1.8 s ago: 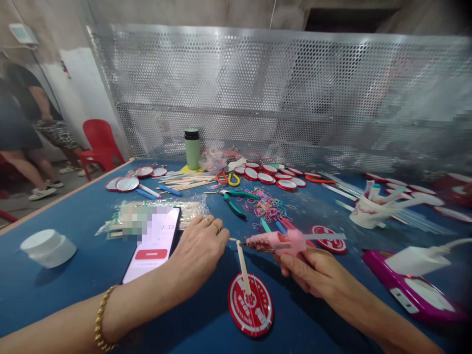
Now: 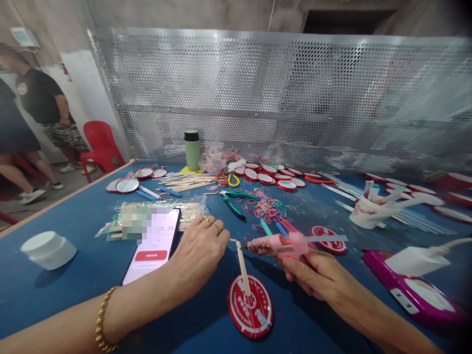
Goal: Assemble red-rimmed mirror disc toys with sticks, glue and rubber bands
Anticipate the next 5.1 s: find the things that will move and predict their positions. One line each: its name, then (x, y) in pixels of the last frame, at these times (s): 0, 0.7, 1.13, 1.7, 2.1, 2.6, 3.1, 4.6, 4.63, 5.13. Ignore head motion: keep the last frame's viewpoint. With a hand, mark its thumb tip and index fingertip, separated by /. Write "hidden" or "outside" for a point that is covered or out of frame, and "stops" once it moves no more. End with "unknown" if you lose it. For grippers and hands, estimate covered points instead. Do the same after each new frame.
pink hot glue gun: (293, 245) (301, 243) (314, 240) (313, 244) (312, 243) (312, 243) (311, 243) (311, 243) (311, 243) (373, 281)
short thin wooden stick: (233, 240) (234, 239) (239, 245) stops
left hand: (221, 239)/(222, 246) (225, 239)/(222, 246) (231, 245)/(227, 252) (234, 245)/(229, 251) (233, 245)/(229, 253) (235, 245)/(230, 251) (222, 240)/(229, 243) (229, 245)/(237, 247) (228, 244)/(237, 246) (218, 238)/(231, 239)
right hand: (281, 258)/(287, 282) (286, 250)/(281, 273) (303, 243)/(294, 266) (301, 245)/(292, 268) (302, 247)/(292, 268) (300, 246)/(292, 268) (300, 246)/(294, 269) (299, 245)/(291, 266) (299, 245)/(291, 266) (369, 299)/(347, 281)

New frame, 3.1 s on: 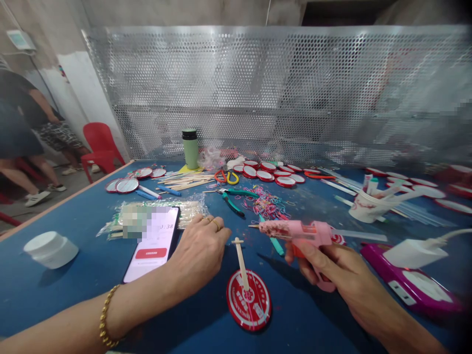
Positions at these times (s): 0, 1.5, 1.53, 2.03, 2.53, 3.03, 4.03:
pink hot glue gun: (307, 237) (306, 236) (307, 237) (370, 273) (390, 312) (341, 258) (335, 256)
left hand: (220, 236)/(228, 239) (227, 241)/(236, 243) (226, 240)/(236, 242) (217, 235)/(230, 235) (211, 236)/(227, 233) (215, 242)/(233, 242) (222, 251)/(240, 252)
right hand: (297, 240)/(291, 263) (296, 240)/(289, 261) (296, 239)/(289, 260) (366, 290)/(345, 274) (396, 349)/(388, 319) (348, 265)/(341, 260) (347, 266)/(344, 254)

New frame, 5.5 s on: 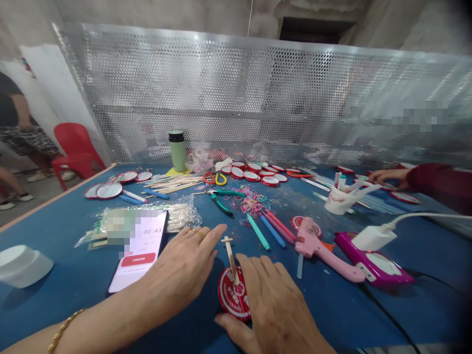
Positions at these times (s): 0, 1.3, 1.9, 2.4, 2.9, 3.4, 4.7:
red-rimmed disc toy with stick neck: (236, 291) (246, 265) (239, 267) (242, 276) stops
short thin wooden stick: (226, 240) (243, 209) (243, 213) (248, 220) stops
left hand: (210, 250)/(227, 229) (231, 250)/(232, 246) (232, 248)/(231, 261) (239, 259)/(231, 268) stops
right hand: (221, 308)/(234, 259) (269, 273)/(242, 234) (264, 285)/(240, 241) (260, 209)/(249, 212) (251, 225)/(245, 224) (250, 226)/(248, 237) (260, 217)/(252, 221)

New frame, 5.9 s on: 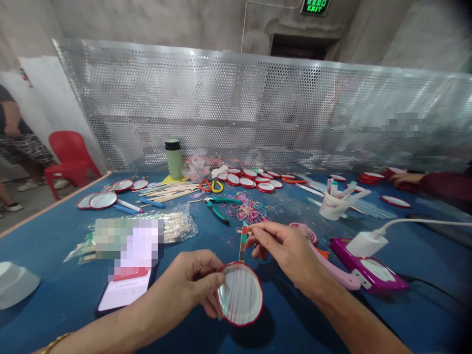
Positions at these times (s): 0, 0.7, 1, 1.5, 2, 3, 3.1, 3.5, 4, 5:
red-rimmed disc toy with stick neck: (240, 293) (234, 271) (237, 276) (237, 281) (233, 270) (233, 273) (233, 271) (232, 264) stops
short thin wooden stick: (242, 230) (231, 219) (233, 222) (235, 224) (230, 217) (229, 219) (230, 217) (231, 213) (231, 214) (227, 216)
left hand: (235, 274)/(228, 285) (229, 257)/(223, 266) (232, 263)/(224, 271) (233, 266)/(225, 274) (229, 256)/(222, 265) (228, 259)/(221, 271) (229, 256)/(220, 269) (224, 251)/(219, 262) (224, 256)/(220, 263) (222, 257)/(218, 259)
right hand: (253, 227)/(244, 234) (244, 241)/(245, 266) (246, 235)/(238, 245) (244, 234)/(240, 228) (260, 224)/(265, 242) (257, 233)/(245, 240) (257, 233)/(246, 243) (262, 247)/(247, 244) (255, 244)/(245, 241) (251, 237)/(246, 244)

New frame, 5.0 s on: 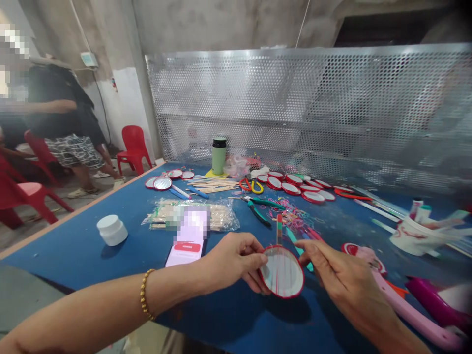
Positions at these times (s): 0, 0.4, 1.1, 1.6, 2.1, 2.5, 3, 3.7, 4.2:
red-rimmed disc toy with stick neck: (282, 271) (278, 263) (279, 266) (277, 263) (275, 268) (273, 275) (275, 278) (281, 279) (283, 281)
short thin wooden stick: (280, 220) (275, 216) (278, 216) (276, 216) (278, 222) (273, 229) (278, 233) (281, 228) (284, 231)
left hand: (272, 259)/(267, 260) (274, 253)/(266, 257) (279, 254)/(265, 258) (276, 250)/(263, 256) (276, 257)/(268, 261) (272, 262)/(263, 267) (272, 264)/(265, 267) (280, 270)/(269, 274) (285, 280)/(269, 281)
right hand: (307, 247)/(296, 254) (304, 245)/(294, 256) (313, 245)/(300, 252) (297, 256)/(299, 278) (293, 259)/(297, 281) (287, 259)/(291, 288) (287, 266)/(287, 291) (294, 266)/(294, 288) (296, 268)/(293, 287)

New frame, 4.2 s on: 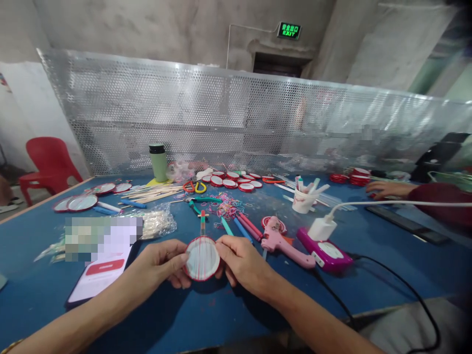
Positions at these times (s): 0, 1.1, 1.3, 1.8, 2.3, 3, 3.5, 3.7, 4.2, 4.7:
right hand: (213, 243)/(214, 261) (211, 242)/(211, 258) (212, 240)/(215, 258) (212, 241)/(213, 258) (211, 242)/(213, 258) (211, 242)/(212, 258) (213, 243)/(211, 254) (225, 240)/(220, 239) (211, 258)/(212, 272) (221, 254)/(220, 252)

